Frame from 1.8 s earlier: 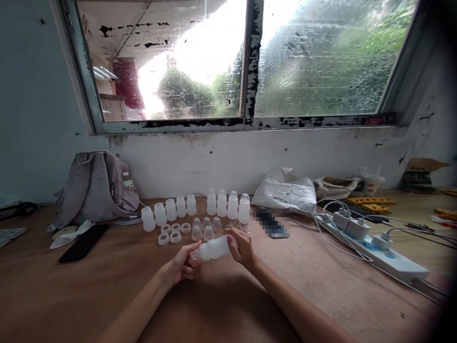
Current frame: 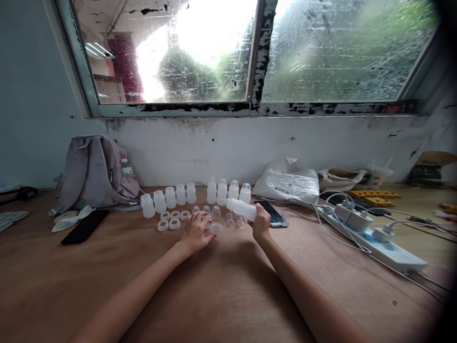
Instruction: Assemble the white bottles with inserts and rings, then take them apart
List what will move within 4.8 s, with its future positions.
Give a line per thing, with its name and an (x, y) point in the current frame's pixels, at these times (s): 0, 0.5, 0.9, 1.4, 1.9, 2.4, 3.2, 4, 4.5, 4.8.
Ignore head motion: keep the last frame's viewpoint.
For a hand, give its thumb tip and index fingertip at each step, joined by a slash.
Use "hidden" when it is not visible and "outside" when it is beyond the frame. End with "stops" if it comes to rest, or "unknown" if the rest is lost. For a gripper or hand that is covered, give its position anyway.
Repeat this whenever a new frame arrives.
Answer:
white baby bottle: (245, 211) (248, 210) (220, 228) (213, 232) (213, 240) (220, 228) (226, 224) (228, 214) (226, 215) (210, 195)
white screw ring: (232, 205) (234, 203) (207, 230) (202, 234) (200, 239) (205, 231) (203, 227) (204, 241) stops
clear silicone nipple insert: (226, 202) (229, 200) hidden hidden hidden hidden hidden (205, 238) stops
left hand: (214, 234)/(213, 223) (220, 221)/(216, 206) (210, 232)/(208, 227) (207, 238)/(205, 231) (212, 255)/(211, 248) (209, 237)/(207, 228) (202, 229)/(205, 230) (206, 226)/(206, 225) (219, 199)/(218, 200) (210, 186)/(209, 187)
right hand: (257, 204)/(251, 207) (260, 204)/(254, 209) (231, 216)/(229, 221) (224, 222)/(222, 224) (225, 231)/(221, 228) (231, 212)/(229, 221) (236, 210)/(232, 219) (237, 209)/(233, 212) (233, 211)/(223, 214) (234, 209)/(227, 214)

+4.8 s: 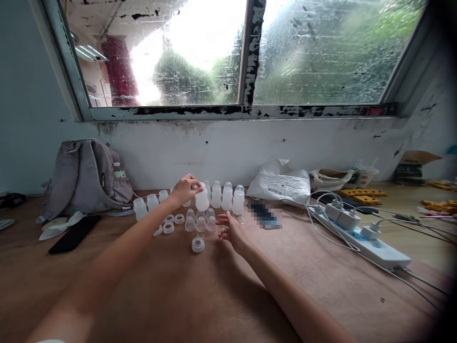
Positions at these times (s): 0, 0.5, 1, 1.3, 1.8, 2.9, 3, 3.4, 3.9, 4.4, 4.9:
white screw ring: (198, 245) (198, 245) (198, 245) (198, 245) (197, 245) (197, 247) (197, 248) (186, 230) (176, 228) stops
clear silicone nipple insert: (198, 242) (198, 242) (198, 242) (198, 242) (199, 244) (199, 246) (199, 247) (219, 226) (242, 225) stops
left hand: (203, 189)/(201, 190) (198, 188)/(199, 190) (197, 190)/(199, 190) (195, 194)/(197, 189) (190, 235)/(195, 233) (198, 255)/(201, 241) (197, 256)/(201, 242) (187, 238)/(188, 226) (178, 232)/(176, 222) (176, 231)/(175, 223) (174, 231)/(177, 224)
right hand: (226, 212)/(220, 217) (217, 221)/(215, 224) (207, 234)/(205, 236) (207, 237)/(203, 237) (200, 244)/(200, 240) (205, 245)/(201, 243) (206, 245)/(201, 243) (221, 227)/(218, 229) (244, 222)/(246, 223) (244, 225)/(245, 225) (239, 215)/(240, 213)

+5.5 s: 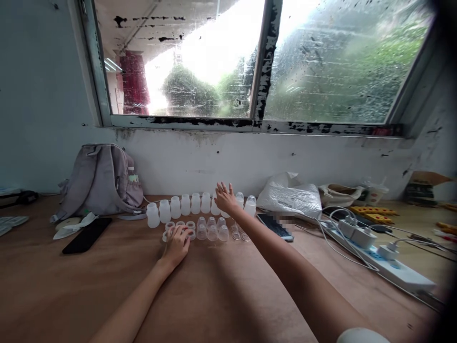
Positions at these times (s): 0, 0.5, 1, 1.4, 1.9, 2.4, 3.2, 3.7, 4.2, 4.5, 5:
white baby bottle: (216, 205) (212, 210) (207, 254) (212, 255) (213, 257) (192, 226) (211, 245) (219, 239) (214, 251) (215, 253) (213, 246)
clear dome cap: (224, 196) (228, 200) (227, 246) (233, 247) (236, 241) (220, 245) (216, 245) stops
white screw ring: (220, 200) (222, 203) (221, 248) (227, 250) (230, 246) (187, 211) (200, 229) (205, 228) (196, 239) (197, 244) (195, 239)
clear silicone nipple insert: hidden hidden hidden hidden hidden (185, 204) (195, 222) (200, 223) hidden hidden hidden
left hand: (188, 237)/(194, 232) (197, 240)/(197, 226) (210, 262)/(210, 244) (217, 264)/(210, 252) (207, 242)/(215, 272) (191, 228)/(199, 232) (214, 249)/(219, 249) (205, 242)/(207, 248) (196, 233)/(202, 233) (197, 233)/(201, 244) (195, 232)/(198, 241)
right hand: (217, 197)/(214, 189) (225, 204)/(223, 196) (228, 234)/(232, 245) (235, 232)/(238, 248) (243, 229)/(242, 241) (223, 243)/(225, 236) (222, 248)/(214, 239) (227, 238)/(221, 234) (222, 239)/(211, 249) (215, 264)/(212, 247) (223, 244)/(214, 239)

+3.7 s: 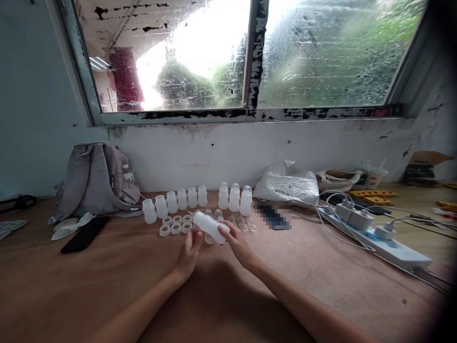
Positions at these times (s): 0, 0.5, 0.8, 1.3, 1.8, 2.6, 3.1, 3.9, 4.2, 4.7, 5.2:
white baby bottle: (212, 230) (207, 241) (209, 244) (207, 237) (211, 231) (201, 234) (203, 210) (210, 198) stops
white screw ring: (199, 219) (190, 231) (191, 236) (190, 231) (186, 230) (188, 235) (190, 239) (189, 241) (191, 242) (202, 258) (203, 261)
clear silicone nipple insert: (193, 215) hidden hidden hidden hidden hidden hidden (187, 237) (191, 238) (205, 256) (207, 258)
left hand: (199, 233)/(202, 239) (189, 225)/(196, 225) (191, 225)/(196, 236) (189, 224)/(193, 233) (187, 223)/(188, 231) (202, 236)/(204, 236) (199, 234)/(197, 219) (193, 248)/(191, 235) (195, 250)/(195, 238) (203, 267)/(205, 253) (205, 271)/(208, 256)
right hand: (220, 228)/(214, 225) (216, 229)/(205, 240) (209, 254)/(206, 238) (217, 234)/(208, 230) (216, 245)/(216, 227) (211, 237)/(202, 237) (205, 201)/(205, 199) (208, 190)/(209, 186) (199, 232)/(197, 226) (210, 264)/(204, 255) (214, 264)/(208, 259)

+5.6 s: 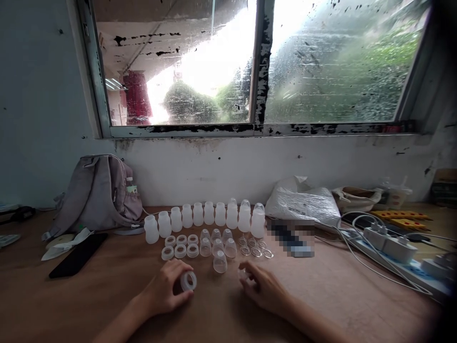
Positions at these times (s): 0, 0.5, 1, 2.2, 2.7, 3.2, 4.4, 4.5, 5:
white baby bottle: (232, 216) (232, 216) (232, 216) (226, 222) (199, 298) (197, 308) (196, 306) (196, 306) (199, 309)
clear dome cap: (233, 203) (233, 203) (233, 203) (232, 205) (233, 285) (231, 293) (233, 293) stops
white screw ring: (189, 281) (166, 267) stops
clear silicone nipple insert: (243, 276) (251, 259) (253, 261) stops
left hand: (189, 293)/(194, 273) (167, 273)/(169, 262) (166, 268)/(168, 258) (181, 278)/(189, 268) (195, 310)/(199, 274) (195, 309)/(197, 289) (193, 293)/(191, 294) (194, 291)/(192, 293) (200, 315)/(194, 296)
right hand: (245, 281)/(240, 271) (251, 262)/(247, 257) (251, 260)/(248, 251) (228, 209)/(232, 201) (232, 286)/(232, 276) (230, 288)/(223, 282) (235, 284)/(233, 295) (235, 282)/(231, 291) (234, 287)/(232, 294)

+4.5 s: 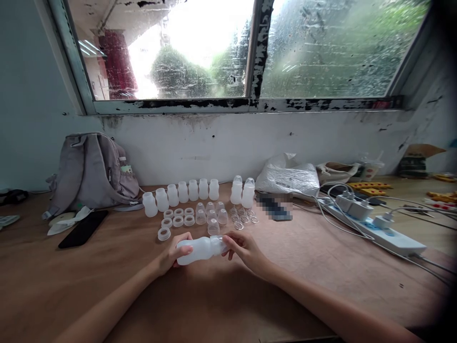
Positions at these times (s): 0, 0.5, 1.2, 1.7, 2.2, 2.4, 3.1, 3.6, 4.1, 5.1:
white baby bottle: (194, 251) (195, 252) (195, 248) (195, 249) (197, 256) (196, 255) (182, 241) (190, 249) (192, 249) (202, 261)
clear dome cap: (224, 245) (226, 244) (225, 242) (225, 243) (226, 245) (226, 243) (236, 217) (227, 226) stops
left hand: (192, 247)/(190, 249) (197, 262)/(193, 250) (196, 257)/(190, 246) (196, 258)/(191, 245) (193, 265)/(196, 249) (194, 263)/(197, 248) (181, 249)/(182, 235) (187, 257)/(191, 239) (189, 259)/(193, 240) (197, 272)/(202, 252)
right hand: (226, 238)/(222, 245) (225, 241)/(223, 246) (225, 238)/(216, 235) (227, 243)/(216, 235) (230, 254)/(218, 237) (231, 252)/(219, 234) (242, 220)/(233, 210) (230, 228)/(228, 220) (236, 230)/(232, 232) (219, 260)/(213, 251)

